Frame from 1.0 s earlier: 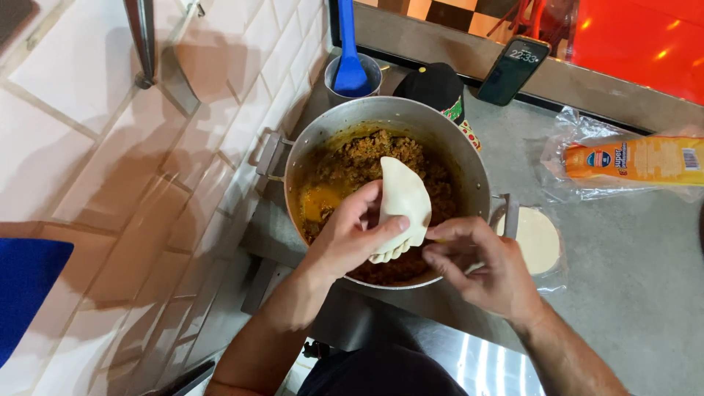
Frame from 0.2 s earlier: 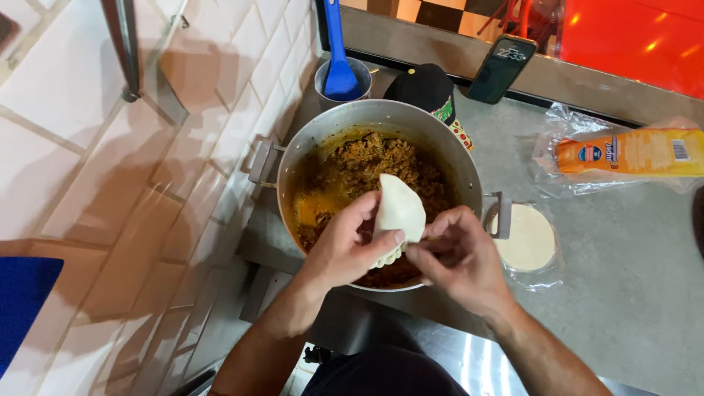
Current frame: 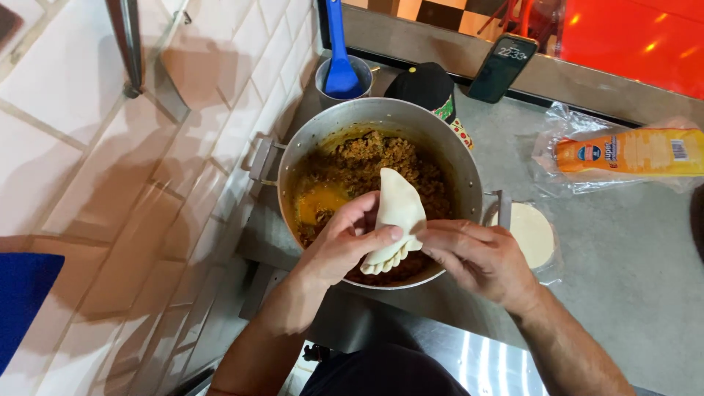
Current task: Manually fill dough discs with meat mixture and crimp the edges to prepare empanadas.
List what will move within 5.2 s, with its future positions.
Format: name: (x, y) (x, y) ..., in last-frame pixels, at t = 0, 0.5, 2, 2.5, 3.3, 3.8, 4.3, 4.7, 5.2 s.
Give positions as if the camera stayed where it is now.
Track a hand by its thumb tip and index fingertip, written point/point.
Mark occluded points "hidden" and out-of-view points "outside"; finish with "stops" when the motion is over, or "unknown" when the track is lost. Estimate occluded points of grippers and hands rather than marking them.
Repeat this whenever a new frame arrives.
crimped empanada: (397, 222) (405, 222) (399, 240) (396, 241) (398, 238) (397, 264) (401, 246) (398, 277) (403, 258)
left hand: (398, 231)/(405, 199) (408, 243)/(409, 207) (404, 245)/(413, 231) (400, 254)/(404, 225) (403, 260)/(397, 223) (404, 276)/(418, 252) (411, 271)/(404, 243) (401, 293)/(414, 271) (407, 280)/(408, 253)
right hand: (432, 256)/(424, 240) (422, 240)/(444, 232) (435, 260)/(428, 245) (430, 256)/(434, 217) (419, 244)/(434, 232) (437, 264)/(425, 244) (418, 249)/(437, 240) (451, 261)/(431, 253) (430, 255)/(441, 236)

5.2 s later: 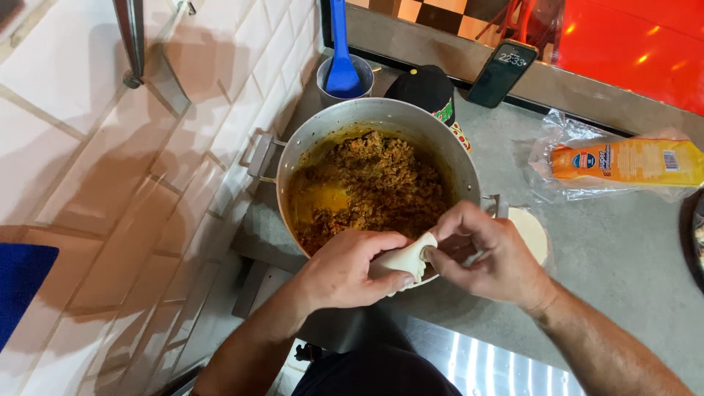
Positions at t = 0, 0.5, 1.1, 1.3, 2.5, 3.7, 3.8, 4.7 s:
crimped empanada: (405, 261) (402, 286) (408, 273) (409, 277) (532, 383) outside outside outside
left hand: (409, 284)/(410, 256) (408, 300)/(419, 277) (417, 289)/(414, 262) (417, 292)/(410, 270) outside/(563, 378) (566, 252)/(557, 247) (574, 243)/(565, 241) (504, 249)/(501, 247)
right hand: (432, 259)/(444, 240) (450, 275)/(431, 260) (435, 258)/(420, 214) (455, 226)/(434, 242) (496, 392)/(497, 342) outside outside outside

